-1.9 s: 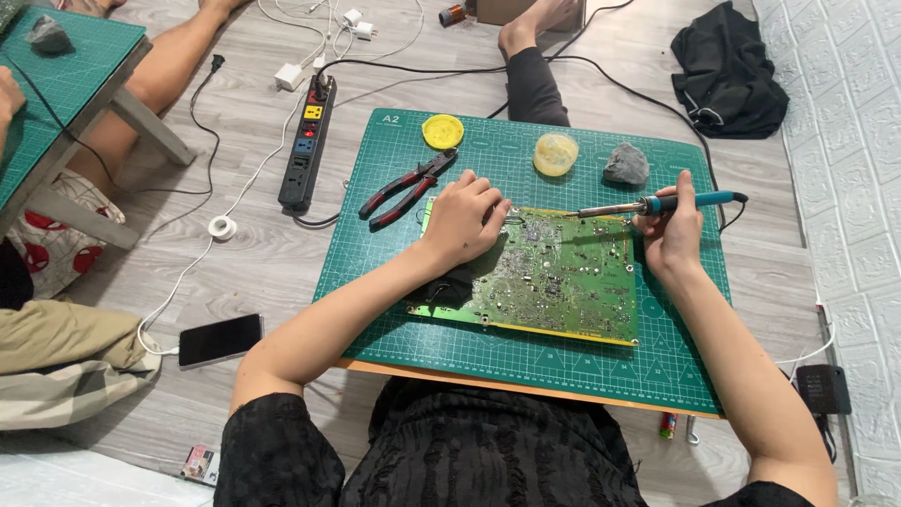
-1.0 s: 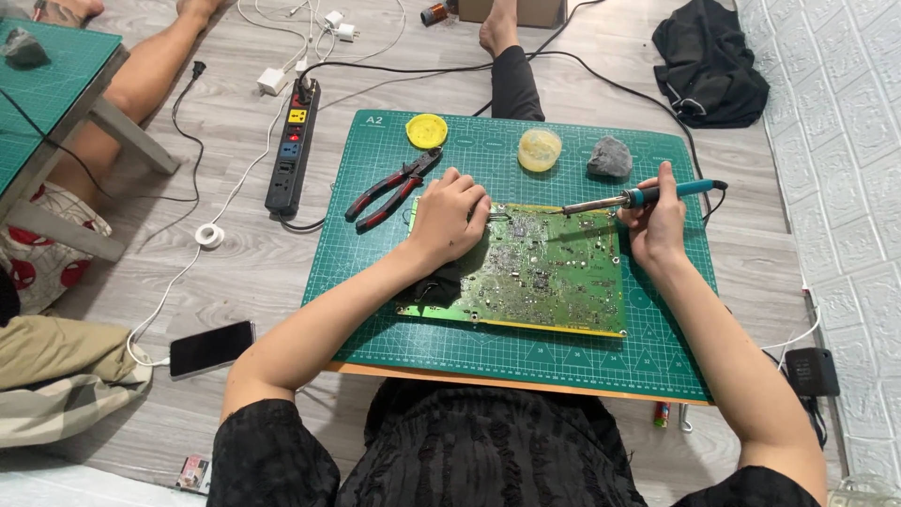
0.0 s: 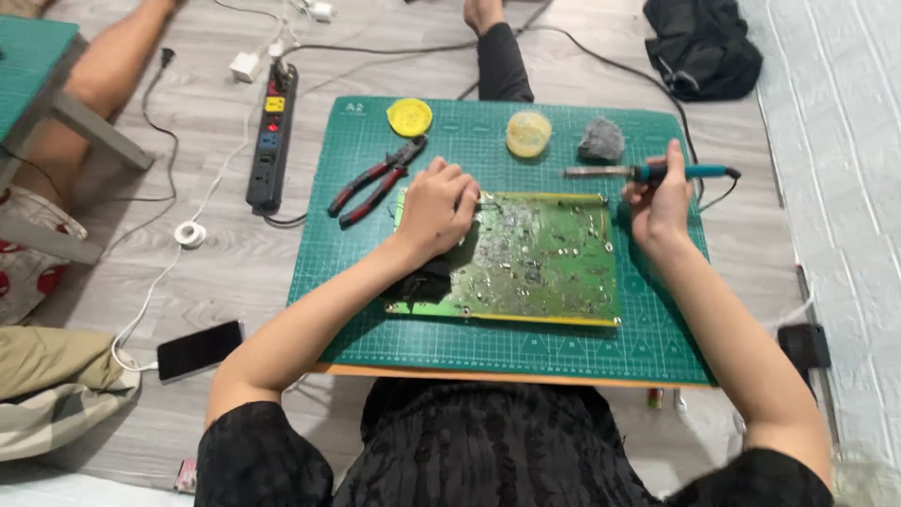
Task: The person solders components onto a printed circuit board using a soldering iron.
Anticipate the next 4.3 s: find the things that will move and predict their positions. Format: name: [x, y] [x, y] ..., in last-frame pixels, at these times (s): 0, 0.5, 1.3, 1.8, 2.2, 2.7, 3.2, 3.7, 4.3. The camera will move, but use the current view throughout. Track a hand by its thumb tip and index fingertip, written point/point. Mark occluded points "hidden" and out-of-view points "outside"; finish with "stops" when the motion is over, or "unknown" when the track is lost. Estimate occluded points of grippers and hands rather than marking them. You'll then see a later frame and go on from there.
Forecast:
teal-handled soldering iron: [645, 173] [670, 158] [643, 173] [604, 196] stops
left hand: [474, 185]/[470, 191] [475, 198]/[469, 196] [475, 208]/[470, 200] stops
right hand: [680, 138]/[658, 161] [714, 139]/[682, 154] [670, 148]/[658, 163] [622, 172]/[617, 188] [618, 172]/[609, 190] stops

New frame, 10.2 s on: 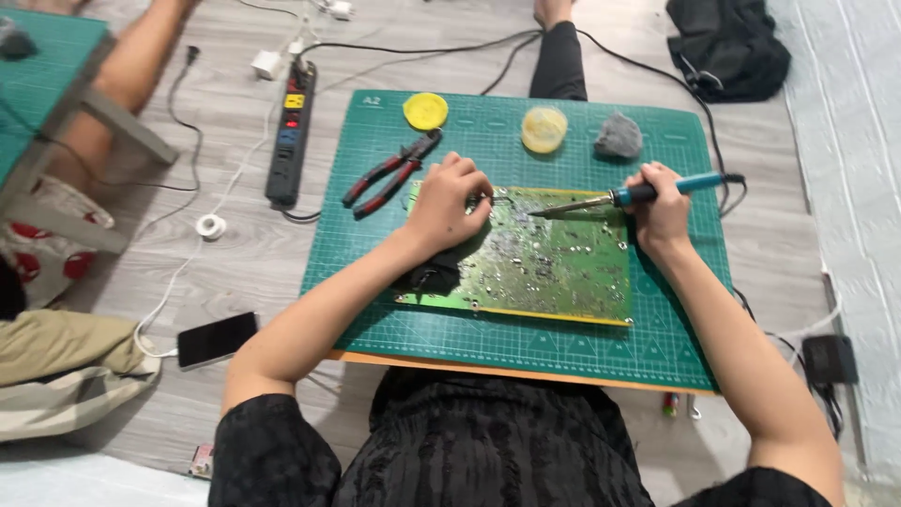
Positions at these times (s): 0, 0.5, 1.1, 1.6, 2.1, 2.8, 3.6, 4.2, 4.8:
left hand: [486, 203]/[484, 198] [488, 201]/[485, 198] [488, 200]/[486, 197] [489, 200]/[486, 198] [488, 200]/[485, 196] [488, 202]/[487, 194] [488, 199]/[497, 196] [490, 201]/[498, 199] [487, 200]/[498, 186]

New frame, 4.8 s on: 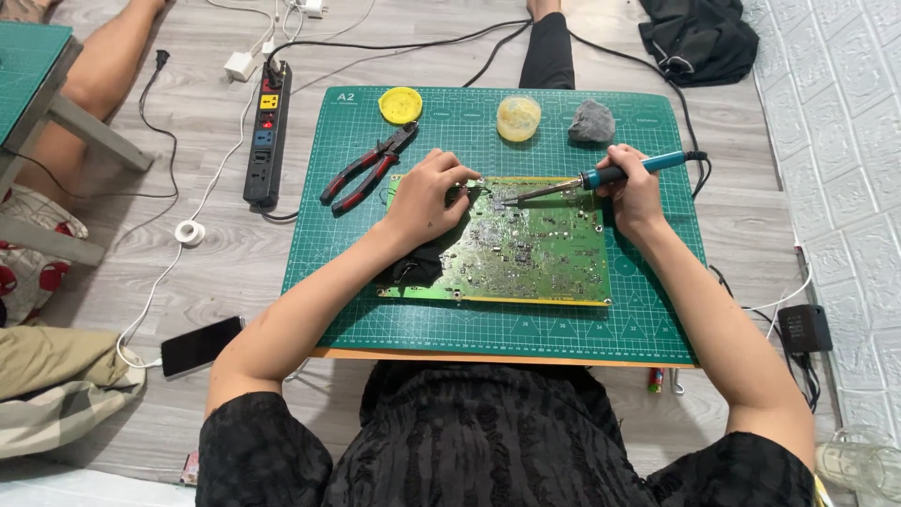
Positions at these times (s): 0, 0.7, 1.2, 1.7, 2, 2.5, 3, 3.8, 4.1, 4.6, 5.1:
teal-handled soldering iron: [595, 177] [640, 156] [656, 153] [667, 153] [654, 151] [657, 149] [655, 150] [651, 151] [652, 153] [639, 164] [617, 170]
curved metal tweezers: [465, 189] [454, 187] [462, 189] [460, 190] [456, 188] [437, 143] [442, 147] [456, 170] [462, 178] [470, 185] [474, 186]
left hand: [465, 192]/[475, 178] [456, 196]/[463, 183] [458, 194]/[463, 179] [458, 198]/[461, 181] [462, 198]/[458, 186] [450, 187]/[455, 170] [471, 186]/[457, 168] [469, 183]/[458, 158] [470, 178]/[451, 180] [470, 196]/[472, 183] [477, 194]/[474, 187]
right hand: [614, 147]/[610, 165] [662, 136]/[651, 151] [694, 136]/[667, 150] [687, 151]/[673, 154] [676, 152]/[660, 158] [678, 150]/[660, 162] [675, 151]/[660, 162] [671, 151]/[660, 149] [673, 151]/[662, 149] [666, 158]/[646, 157] [642, 164]/[623, 163]

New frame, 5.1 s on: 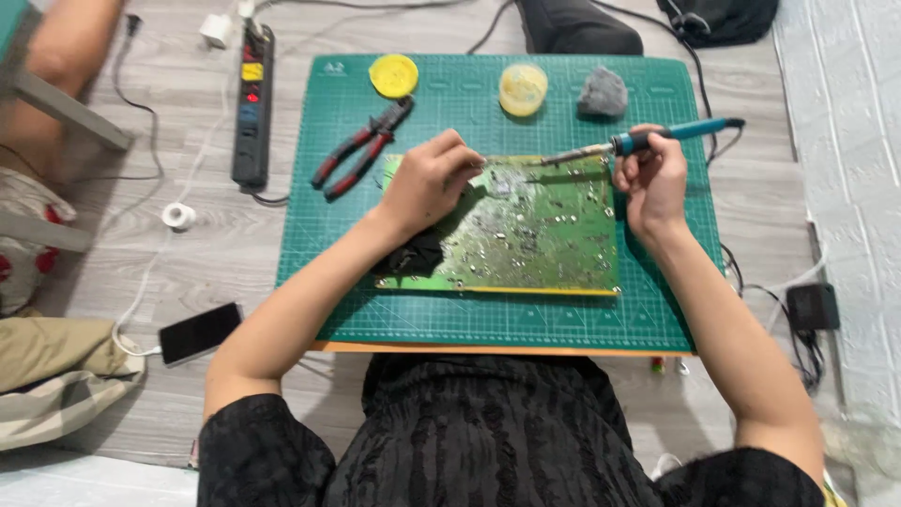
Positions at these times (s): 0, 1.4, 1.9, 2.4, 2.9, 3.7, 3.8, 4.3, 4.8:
teal-handled soldering iron: [631, 142] [632, 142] [630, 147] [630, 142] [628, 145] [669, 121] [667, 121] [667, 119] [674, 117]
curved metal tweezers: [476, 163] [472, 166] [474, 169] [470, 164] [471, 166] [470, 172] stops
left hand: [480, 172]/[476, 164] [484, 171]/[459, 169] [489, 173]/[462, 174] [487, 168]/[459, 172] [488, 172]/[460, 177] [488, 182]/[474, 174] [486, 181]/[475, 171] stops
right hand: [658, 135]/[638, 134] [657, 133]/[636, 133] [657, 134]/[637, 135] [655, 133]/[635, 134] [654, 133]/[634, 135] [694, 120]/[680, 115] [694, 119]/[679, 115] [698, 121]/[678, 115] [701, 120]/[679, 114]

